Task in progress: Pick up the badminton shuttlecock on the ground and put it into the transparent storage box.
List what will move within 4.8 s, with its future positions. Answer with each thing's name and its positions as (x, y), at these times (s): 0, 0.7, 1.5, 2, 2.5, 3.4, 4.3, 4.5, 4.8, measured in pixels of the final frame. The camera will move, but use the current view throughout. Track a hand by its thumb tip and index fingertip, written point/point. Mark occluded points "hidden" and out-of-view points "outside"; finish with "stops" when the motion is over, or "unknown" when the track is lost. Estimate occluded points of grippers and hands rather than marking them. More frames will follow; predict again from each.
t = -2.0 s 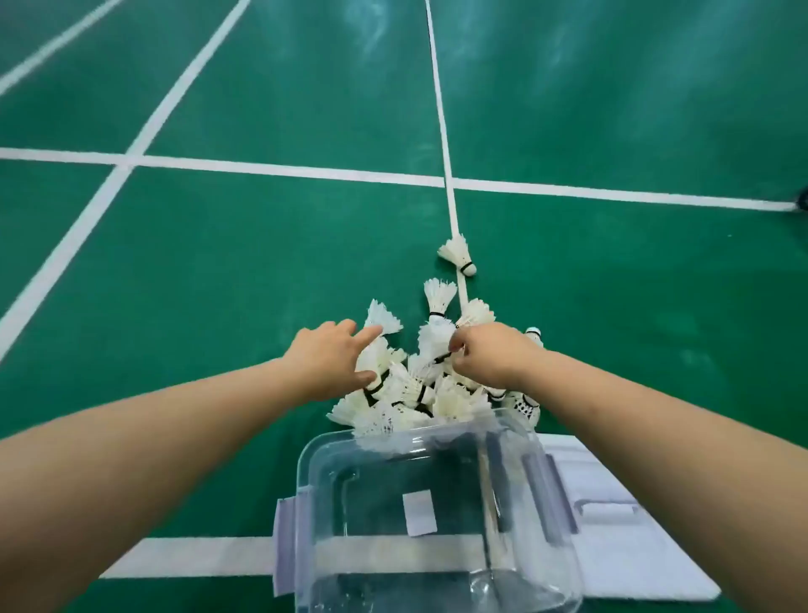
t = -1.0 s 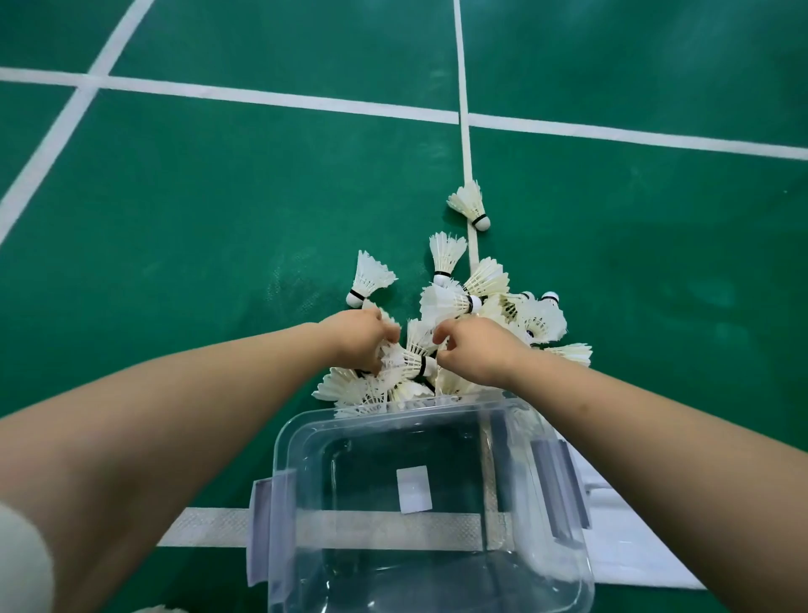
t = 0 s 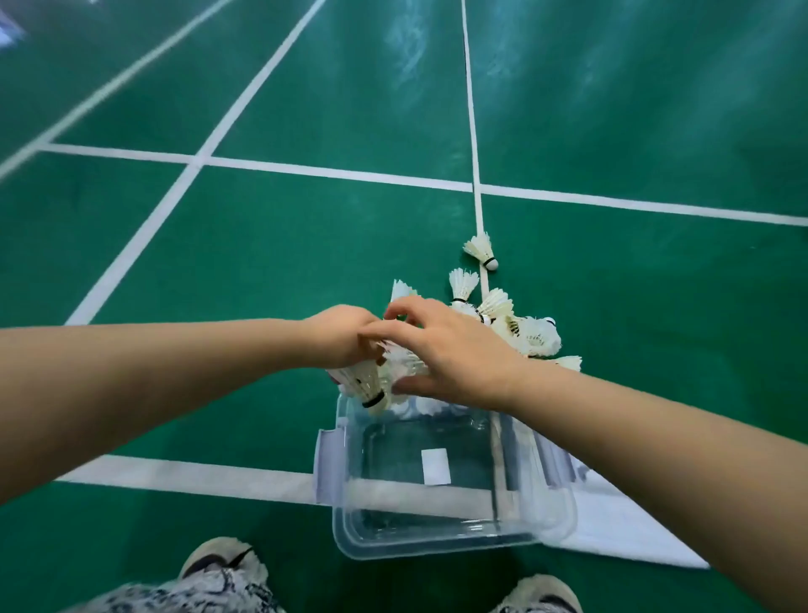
white feather shuttlecock: (404, 367) (397, 421) (427, 448) (396, 459) hidden hidden hidden (385, 443) (385, 443)
cream feather shuttlecock: hidden hidden hidden hidden hidden (417, 402) (431, 469) (420, 472) (412, 457)
cream feather shuttlecock: (362, 383) (363, 447) (339, 431) (364, 405) (361, 400) (373, 433) (394, 455) (387, 444) (381, 432)
left hand: (380, 349)/(377, 347) (379, 394)/(389, 411) (370, 398)/(363, 406) (395, 386)/(385, 384) (395, 385)/(387, 382) (405, 411)/(396, 407) (411, 441)/(404, 433) (405, 437)/(399, 425) (405, 427)/(400, 417)
right hand: (393, 388)/(362, 326) (396, 443)/(357, 388) (410, 421)/(435, 425) (412, 440)/(407, 446) (410, 440)/(405, 440) (410, 405)/(415, 410) (450, 468)/(449, 476) (440, 473)/(436, 479) (424, 458)/(421, 460)

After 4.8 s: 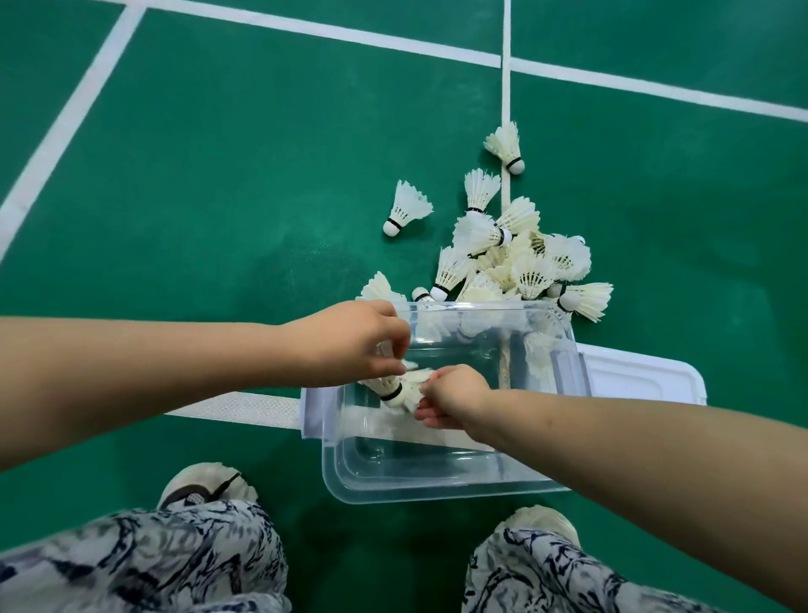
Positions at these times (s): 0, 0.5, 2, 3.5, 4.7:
cream feather shuttlecock: (414, 389) (411, 365) hidden (414, 374) (414, 374)
cream feather shuttlecock: (385, 383) (382, 383) (418, 384) (437, 370) (441, 379)
left hand: (410, 364)/(405, 351) (405, 366)/(398, 351) (441, 369)/(457, 327) (404, 362)/(417, 324) (372, 297)/(394, 282)
right hand: (428, 390)/(426, 394) (429, 381)/(420, 381) (412, 379)/(414, 324) (450, 369)/(445, 375) (456, 351)/(458, 368)

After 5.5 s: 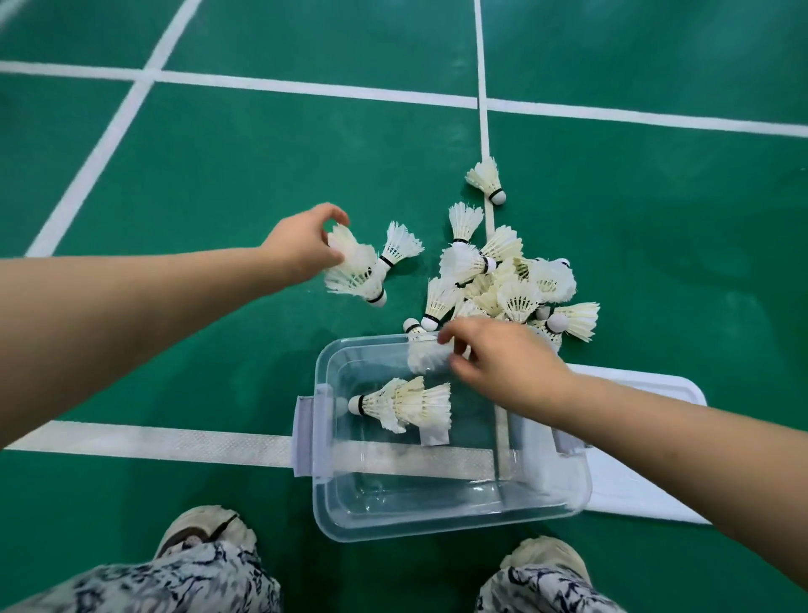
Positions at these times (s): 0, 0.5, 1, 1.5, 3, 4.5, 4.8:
white feather shuttlecock: (357, 282) (389, 368) (425, 383) (483, 392) hidden (451, 396) (451, 396)
cream feather shuttlecock: (348, 249) (376, 332) (382, 355) (389, 381) (414, 423) (470, 393) (471, 388)
left hand: (339, 254)/(349, 225) (375, 339)/(393, 318) (380, 354)/(396, 338) (375, 371)/(394, 357) (409, 412)/(425, 377) (405, 406)/(425, 372) (407, 387)/(426, 360)
right hand: (446, 347)/(433, 334) (411, 375)/(395, 342) (443, 378)/(453, 377) (486, 391)/(492, 400) (420, 386)/(415, 362) (491, 393)/(485, 390) (483, 403)/(487, 394)

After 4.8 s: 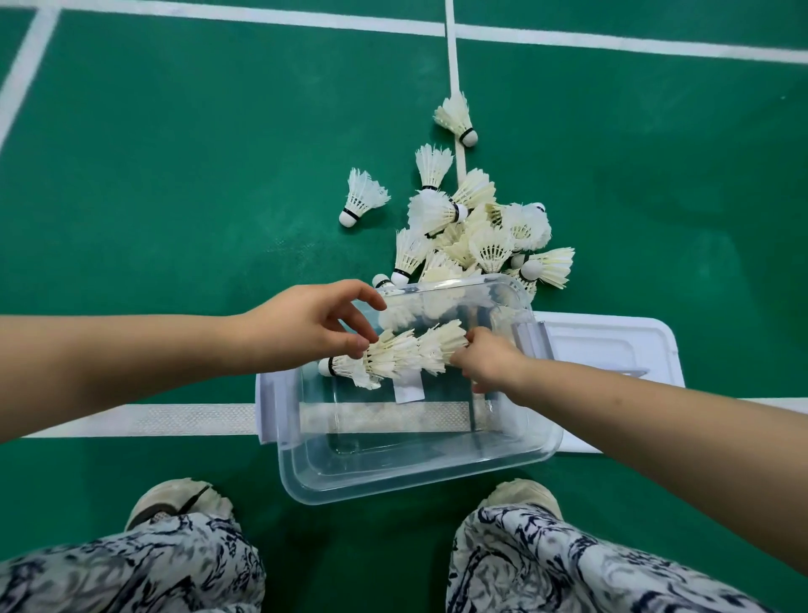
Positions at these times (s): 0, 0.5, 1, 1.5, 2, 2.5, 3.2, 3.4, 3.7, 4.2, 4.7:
white feather shuttlecock: hidden hidden hidden hidden (464, 218) (421, 322) (377, 438) (361, 440) (358, 433) stops
cream feather shuttlecock: hidden hidden hidden hidden (474, 189) (414, 252) (382, 291) (389, 300) (389, 311) (395, 341) (412, 397)
left hand: (373, 345)/(391, 316) (430, 230)/(440, 216) (403, 213)/(412, 207) (387, 222)/(395, 215) (388, 219)/(396, 209) (446, 301)/(440, 265) (394, 335)/(385, 310) (400, 341)/(394, 312) (394, 356)/(388, 321) (399, 378)/(392, 345) (395, 390)/(397, 359)
right hand: (458, 356)/(463, 347) (479, 240)/(476, 225) (448, 265)/(447, 221) (452, 253)/(459, 250) (464, 211)/(476, 216) (416, 287)/(422, 266) (407, 419)/(386, 414) (399, 441)/(380, 436) (386, 431)/(369, 420) (415, 368)/(399, 337) (420, 394)/(453, 413)

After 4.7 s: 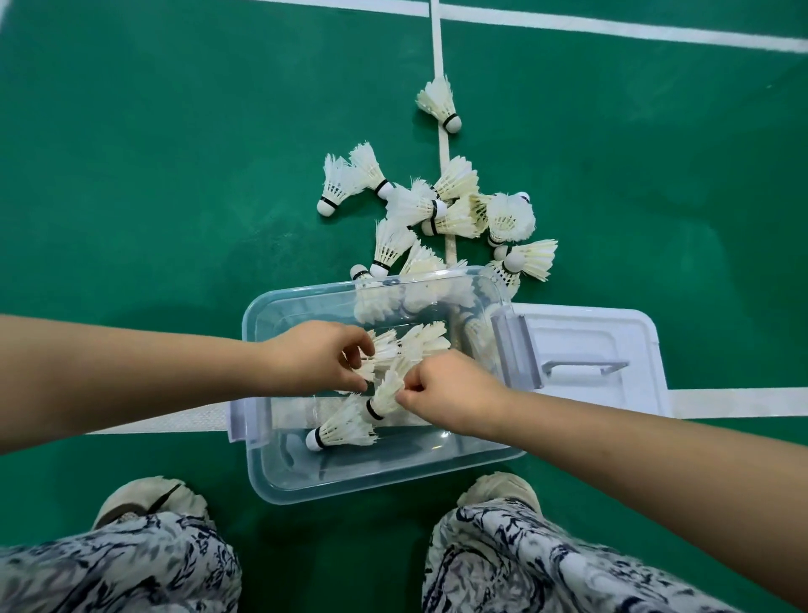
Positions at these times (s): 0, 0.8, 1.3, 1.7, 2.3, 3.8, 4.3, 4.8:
cream feather shuttlecock: (391, 391) (380, 406) stops
white feather shuttlecock: (510, 217) (510, 217) (510, 217) (510, 217) (498, 200) (430, 386) (411, 403) (405, 415)
left hand: (373, 385)/(376, 352) (357, 397)/(373, 376) (421, 271)/(434, 256) (402, 250)/(412, 242) (384, 254)/(393, 246) (403, 302)/(415, 290) (376, 379)/(389, 368) (362, 429)/(379, 412)
right hand: (399, 388)/(432, 407) (393, 388)/(399, 394) (449, 252)/(435, 260) (490, 239)/(476, 210) (490, 229)/(490, 211) (439, 353)/(416, 351) (419, 379)/(397, 389) (423, 416)/(400, 430)

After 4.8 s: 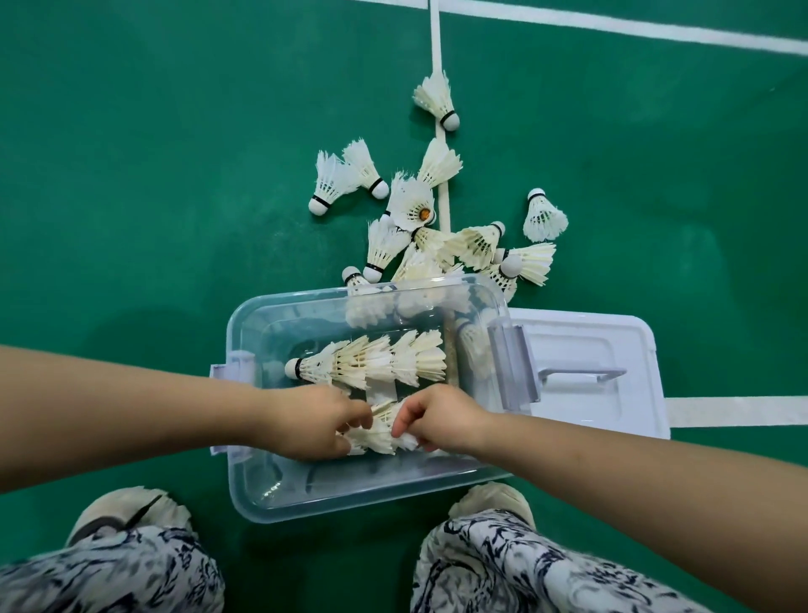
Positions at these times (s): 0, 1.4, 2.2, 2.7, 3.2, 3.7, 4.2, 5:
cream feather shuttlecock: (478, 244) (479, 241) (469, 207) (403, 262) (417, 336) (394, 360) (361, 373) (364, 377)
cream feather shuttlecock: (499, 281) (495, 278) (500, 279) (486, 301) (445, 270) (432, 307) (440, 410) (417, 420)
left hand: (354, 440)/(372, 422) (363, 254)/(377, 245) (402, 273)/(418, 178) (415, 311)/(417, 265) (430, 389)/(445, 306) (401, 421)/(425, 332) (361, 408)/(371, 364) (363, 419)/(370, 377)
right hand: (417, 426)/(394, 442) (510, 239)/(506, 235) (490, 198)/(509, 213) (492, 229)/(502, 255) (460, 252)/(454, 264) (439, 300)/(458, 305) (446, 374)/(438, 377) (438, 415)/(434, 423)

